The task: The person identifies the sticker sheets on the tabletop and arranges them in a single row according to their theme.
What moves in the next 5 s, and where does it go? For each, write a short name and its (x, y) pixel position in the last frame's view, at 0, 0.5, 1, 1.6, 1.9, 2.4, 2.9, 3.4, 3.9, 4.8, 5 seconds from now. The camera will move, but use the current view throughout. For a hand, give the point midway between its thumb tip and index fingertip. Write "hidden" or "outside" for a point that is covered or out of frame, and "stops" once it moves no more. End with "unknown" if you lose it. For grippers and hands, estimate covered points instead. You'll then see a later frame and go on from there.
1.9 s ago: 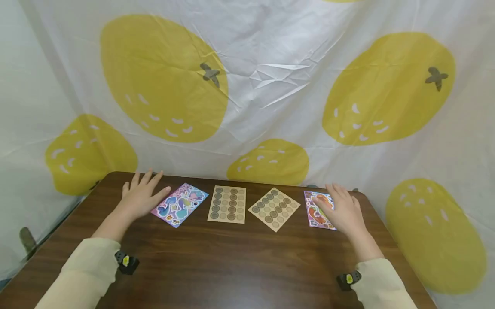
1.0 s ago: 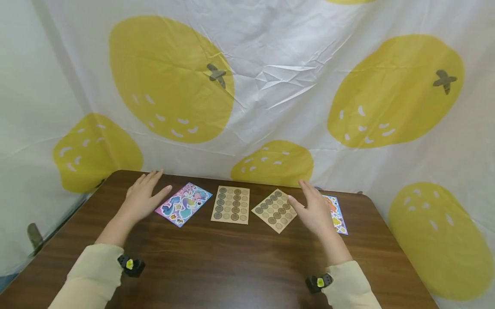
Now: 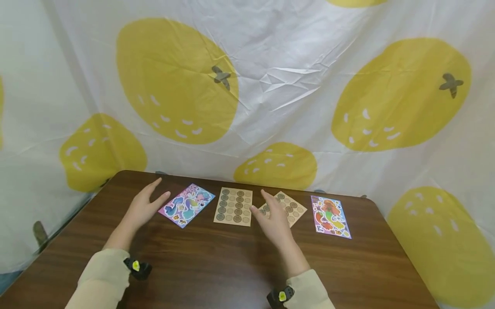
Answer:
left hand: (172, 184) (173, 189) (176, 191) (177, 195) (176, 196) (175, 195) (176, 196) (178, 199) (179, 201) stops
right hand: (258, 194) (239, 201) (223, 208) (210, 213) (206, 214) (202, 213) stops

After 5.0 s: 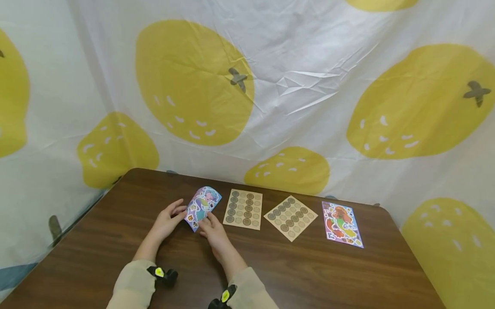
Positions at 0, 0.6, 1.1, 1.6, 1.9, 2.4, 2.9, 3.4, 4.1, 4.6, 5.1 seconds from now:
blue-haired mermaid sticker sheet: (201, 207) (202, 203) (200, 200) (199, 200) (197, 203) (195, 209) (193, 213) (190, 220) (187, 229) (184, 238) (182, 247)
left hand: (191, 203) (193, 203) (194, 204) (194, 205) (192, 207) (187, 211) (185, 209) (185, 212) (181, 216) (179, 224) (178, 231)
right hand: (209, 213) (208, 212) (210, 211) (211, 212) (213, 212) (213, 213) (214, 215) (213, 220) (209, 228) (209, 233) (209, 240)

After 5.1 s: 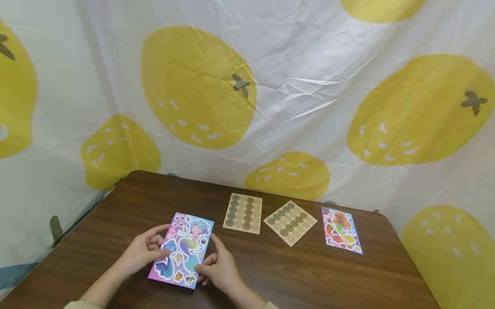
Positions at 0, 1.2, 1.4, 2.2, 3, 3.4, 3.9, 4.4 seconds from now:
blue-haired mermaid sticker sheet: (182, 250) (179, 264) (177, 266) (176, 267) stops
left hand: (178, 233) (177, 245) (176, 246) stops
right hand: (209, 243) (206, 255) (204, 257) (205, 255) (204, 258) (204, 258) (203, 257) (205, 253)

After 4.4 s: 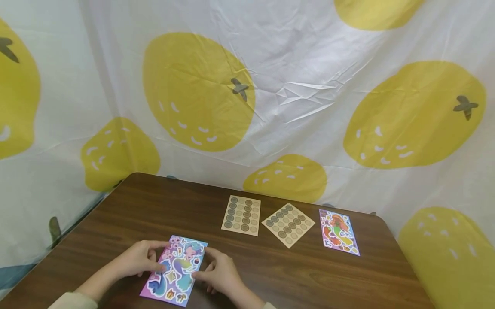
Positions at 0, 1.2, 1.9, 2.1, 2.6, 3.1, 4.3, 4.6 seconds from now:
left hand: (177, 250) (192, 231) (215, 226) (222, 227) (235, 228) (249, 230) (285, 230) (296, 229)
right hand: (203, 254) (221, 241) (245, 235) (255, 234) (277, 235) (302, 236) (345, 235) (350, 232)

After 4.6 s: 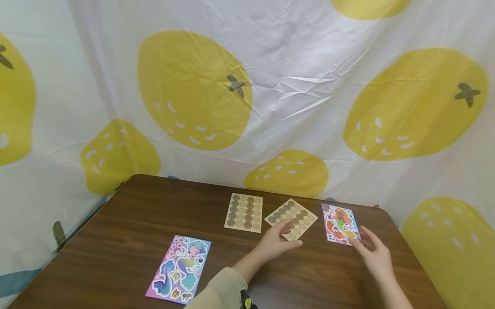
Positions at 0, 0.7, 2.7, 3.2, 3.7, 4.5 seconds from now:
left hand: (298, 225) (313, 226) (327, 229) stops

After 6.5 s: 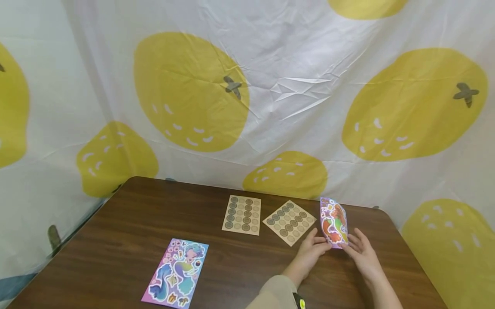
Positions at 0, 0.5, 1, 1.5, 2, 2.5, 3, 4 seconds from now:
red-haired mermaid sticker sheet: (334, 223) (336, 223) (334, 224) (333, 225) (333, 227) (331, 228) (326, 230) (315, 230)
left hand: (322, 232) (322, 230) (321, 229) (320, 229) (316, 228) (314, 228) (307, 228) (297, 223)
right hand: (346, 231) (347, 231) (346, 231) (346, 231) (348, 230) (347, 229) (343, 228) (332, 227)

